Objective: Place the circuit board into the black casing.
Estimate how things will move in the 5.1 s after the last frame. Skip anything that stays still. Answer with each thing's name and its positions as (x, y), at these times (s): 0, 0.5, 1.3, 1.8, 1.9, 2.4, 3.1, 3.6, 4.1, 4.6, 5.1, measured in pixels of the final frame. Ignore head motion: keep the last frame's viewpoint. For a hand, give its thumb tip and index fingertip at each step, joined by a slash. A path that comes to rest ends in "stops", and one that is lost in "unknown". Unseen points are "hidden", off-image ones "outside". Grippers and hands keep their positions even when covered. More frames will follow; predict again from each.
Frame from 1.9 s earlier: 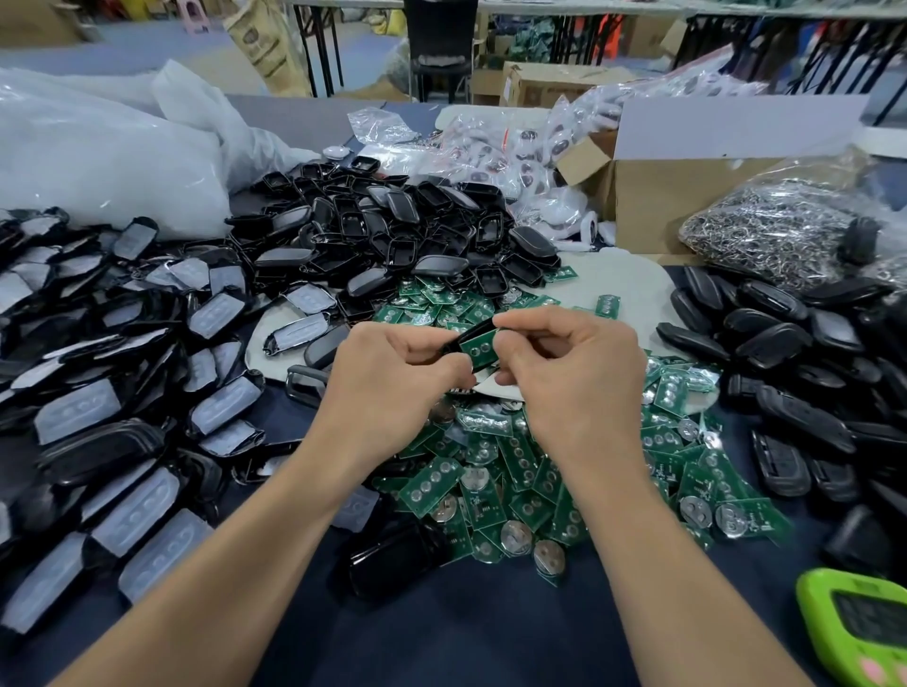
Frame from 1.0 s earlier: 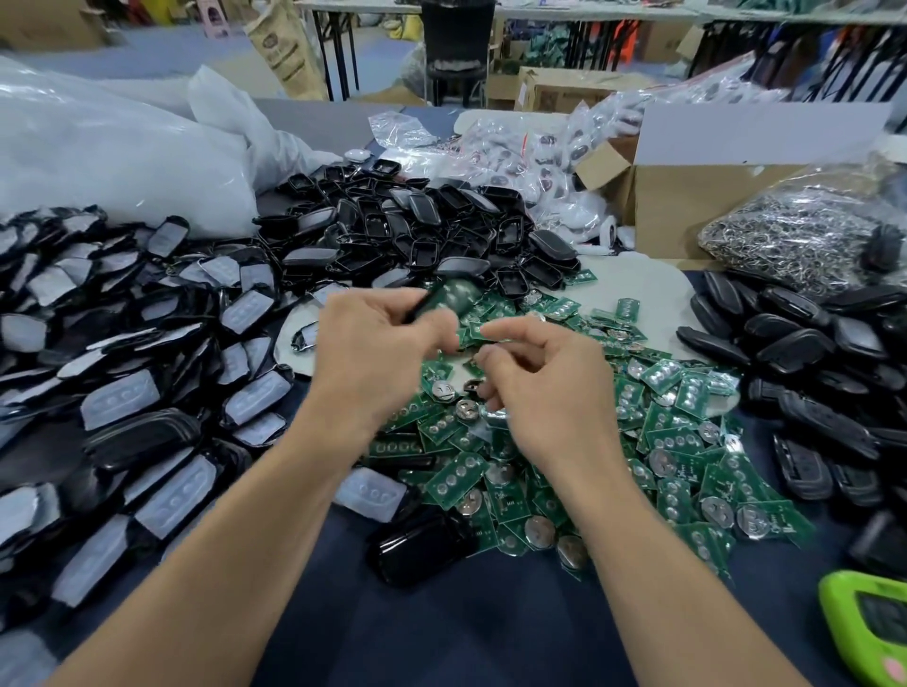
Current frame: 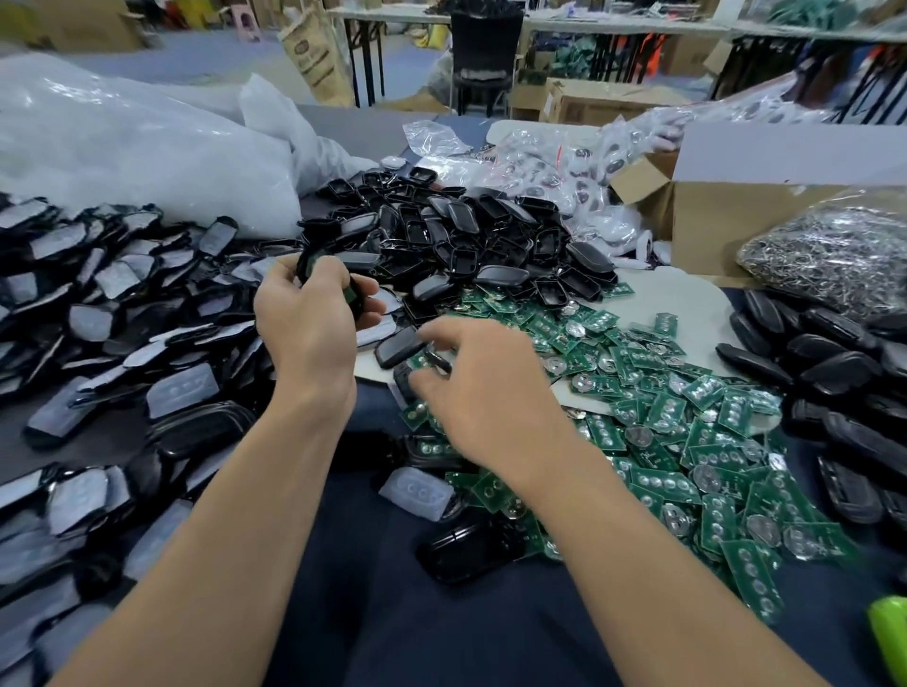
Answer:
green circuit board: hidden hidden hidden hidden hidden hidden (478, 316) (505, 326) (526, 333) hidden hidden
black key fob casing: (335, 283) (313, 273) (280, 263) (487, 343) (499, 344) (492, 328) (479, 337) (506, 336) (526, 347) (518, 358) (520, 364)
black cover with gray button pad: (373, 333) (362, 317) (346, 296) (531, 349) (540, 349) (541, 338) (541, 353) (551, 336) (543, 346) (533, 356) (529, 362)
left hand: (336, 281)/(332, 272) (328, 290)/(320, 274) (297, 289)/(291, 277) (495, 341)/(510, 350) (514, 333)/(534, 350) (520, 327)/(532, 334) (485, 321)/(509, 324) (502, 337)/(531, 307) (510, 343)/(549, 302) (509, 354)/(536, 323) (518, 370)/(528, 329)
right hand: (419, 368)/(416, 328) (385, 344)/(387, 336) (383, 306)/(361, 305) (555, 348)/(534, 324) (558, 347)/(540, 327) (546, 351)/(528, 332) (530, 364)/(528, 339) (533, 357)/(530, 322) (529, 365)/(527, 330) (521, 378)/(522, 340) (518, 382)/(516, 347)

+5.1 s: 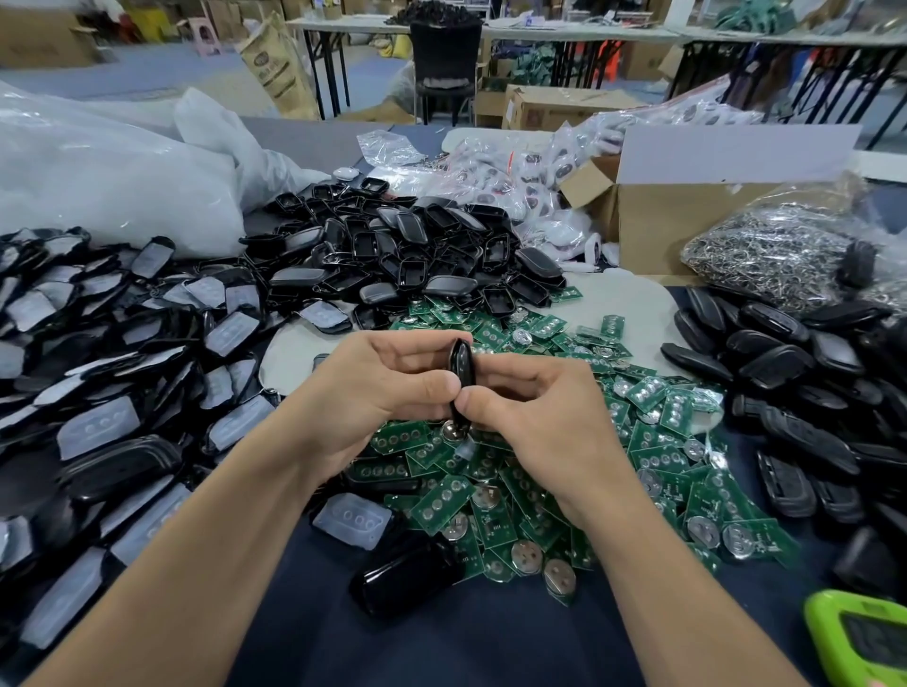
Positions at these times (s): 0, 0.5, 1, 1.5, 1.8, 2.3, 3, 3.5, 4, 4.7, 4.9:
black key fob casing: (459, 377) (463, 375) (467, 378) (463, 384) (462, 384) (472, 380) (485, 386) (481, 373) (475, 362) (472, 358) (466, 357)
black cover with gray button pad: (465, 375) (468, 373) (473, 377) (467, 384) (467, 385) (472, 378) (486, 381) (484, 371) (478, 360) (475, 357) (469, 356)
left hand: (455, 384)/(468, 341) (459, 385)/(471, 350) (470, 388)/(474, 346) (454, 363)/(468, 349) (465, 332)/(473, 332) (457, 333)/(476, 333) (476, 357)/(495, 350) (472, 362)/(483, 349) (477, 347)/(489, 316) (463, 328)/(501, 333) (439, 317)/(483, 354)
right hand: (457, 396)/(454, 360) (453, 401)/(441, 369) (461, 402)/(448, 358) (445, 405)/(448, 337) (448, 401)/(449, 342) (453, 400)/(452, 336) (481, 375)/(483, 354) (479, 377)/(464, 345) (475, 374)/(467, 352) (463, 377)/(453, 354) (470, 373)/(458, 361)

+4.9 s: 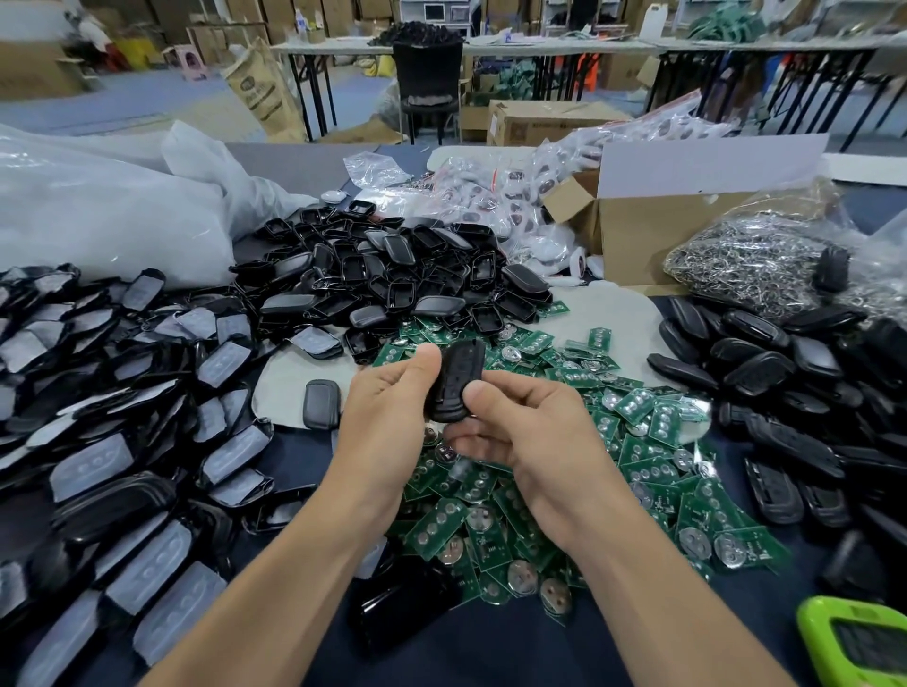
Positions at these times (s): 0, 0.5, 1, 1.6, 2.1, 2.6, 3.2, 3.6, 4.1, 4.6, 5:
green circuit board: hidden hidden hidden hidden (587, 368) (529, 365) (505, 373) (509, 377) (523, 381) (473, 399) (472, 413)
black key fob casing: (439, 306) (439, 306) (439, 306) (439, 306) (450, 318) (463, 333) (463, 383) (451, 379) (450, 380) (460, 411) (460, 415)
left hand: (427, 341)/(472, 376) (365, 357)/(389, 342) (363, 364)/(376, 334) (376, 404)/(409, 370) (431, 299)/(469, 270) (451, 315)/(477, 303) (448, 368)/(484, 342) (433, 356)/(475, 347) (435, 358)/(470, 368) (459, 374)/(484, 393) (470, 388)/(491, 398)
right hand: (460, 395)/(447, 384) (502, 383)/(486, 340) (457, 377)/(440, 366) (535, 381)/(514, 358) (553, 377)/(561, 361) (521, 368)/(513, 357) (511, 398)/(512, 359) (503, 376)/(504, 372) (518, 397)/(519, 357) (480, 396)/(490, 377) (477, 405)/(486, 387)

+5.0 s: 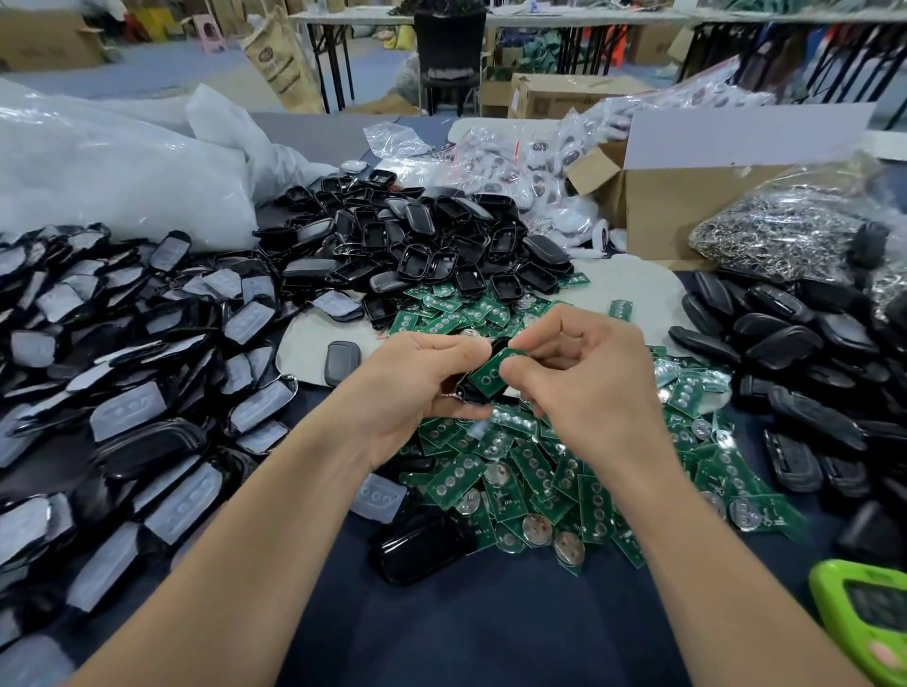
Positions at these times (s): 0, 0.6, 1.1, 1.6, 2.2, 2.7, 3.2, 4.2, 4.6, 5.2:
green circuit board: (492, 373) (500, 369) (505, 349) (425, 302) (196, 246) (388, 280) (473, 333) (479, 313) (479, 315) hidden
black key fob casing: (479, 377) (490, 368) (502, 352) (422, 304) (185, 247) (385, 283) (470, 335) (474, 316) (474, 318) (511, 342)
black cover with gray button pad: (262, 404) (262, 404) (262, 404) (262, 404) (375, 370) (481, 338) (486, 365) (496, 337) (510, 336) (526, 335)
left hand: (490, 350)/(511, 359) (486, 369)/(502, 351) (492, 374)/(506, 344) (427, 319)/(431, 285) (220, 264)/(203, 249) (390, 294)/(379, 273) (467, 351)/(469, 330) (477, 340)/(481, 322) (470, 334)/(487, 316) (498, 355)/(522, 314)
right hand: (497, 365)/(507, 347) (503, 367)/(513, 361) (498, 347)/(521, 325) (476, 367)/(465, 345) (284, 397)/(267, 402) (472, 359)/(468, 334) (508, 362)/(496, 340) (498, 345)/(493, 317) (516, 341)/(505, 324) (524, 341)/(525, 326)

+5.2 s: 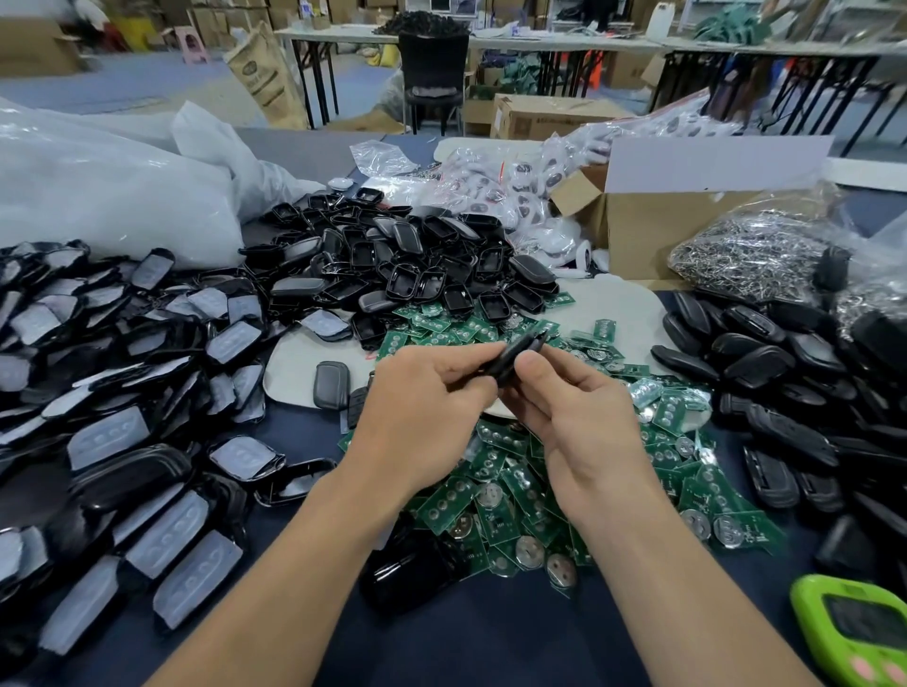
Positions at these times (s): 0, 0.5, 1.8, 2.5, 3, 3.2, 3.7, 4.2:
green circuit board: hidden hidden hidden (480, 362) (445, 372) (435, 370) (422, 361) hidden
black key fob casing: (502, 364) (504, 369) (486, 374) (479, 365) (445, 377) (435, 374) (422, 360) (427, 364)
black cover with gray button pad: (516, 357) (513, 361) (494, 370) (522, 346) (533, 362) (522, 365) (493, 379) (496, 375)
left hand: (489, 377)/(512, 336) (488, 407)/(502, 349) (477, 397)/(486, 346) (463, 371)/(479, 343) (437, 365)/(466, 351) (439, 351)/(463, 340) (468, 371)/(468, 364) (482, 368)/(471, 356)
right hand: (514, 363)/(515, 348) (508, 371)/(509, 351) (482, 397)/(481, 332) (523, 362)/(506, 353) (527, 379)/(518, 359) (526, 386)/(511, 351) (511, 394)/(518, 378) (518, 383)/(521, 370)

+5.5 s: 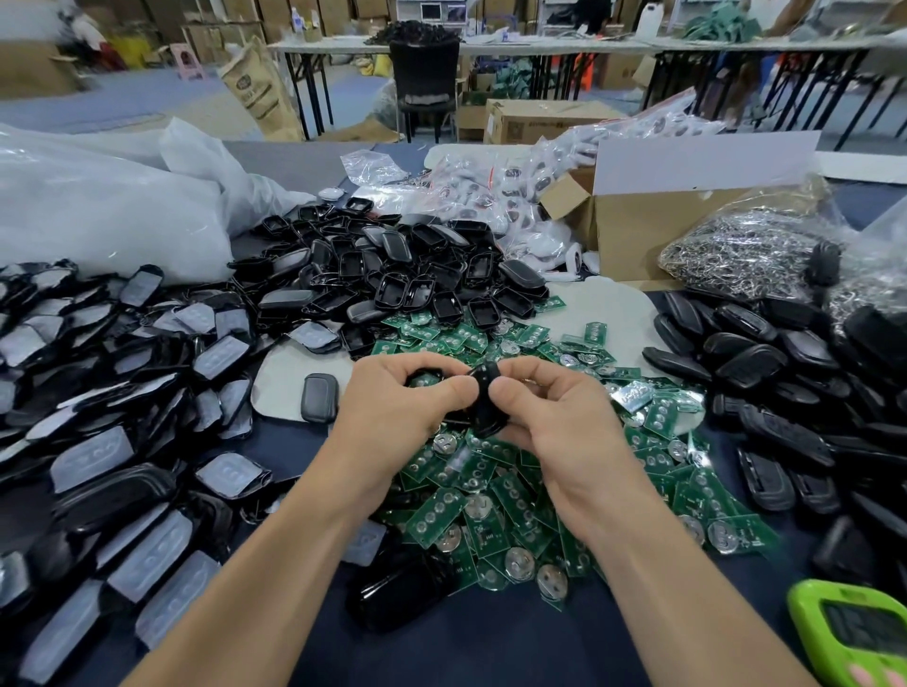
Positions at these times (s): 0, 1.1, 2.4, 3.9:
black key fob casing: (425, 380) (421, 376) (421, 374) (460, 384)
black cover with gray button pad: (485, 398) (476, 388) (469, 373) (469, 381)
left hand: (480, 384)/(476, 371) (475, 399)/(477, 374) (474, 380)/(463, 358) (449, 387)/(482, 340)
right hand: (487, 386)/(486, 376) (481, 386)/(477, 379) (447, 416)/(479, 380) (469, 415)/(463, 354)

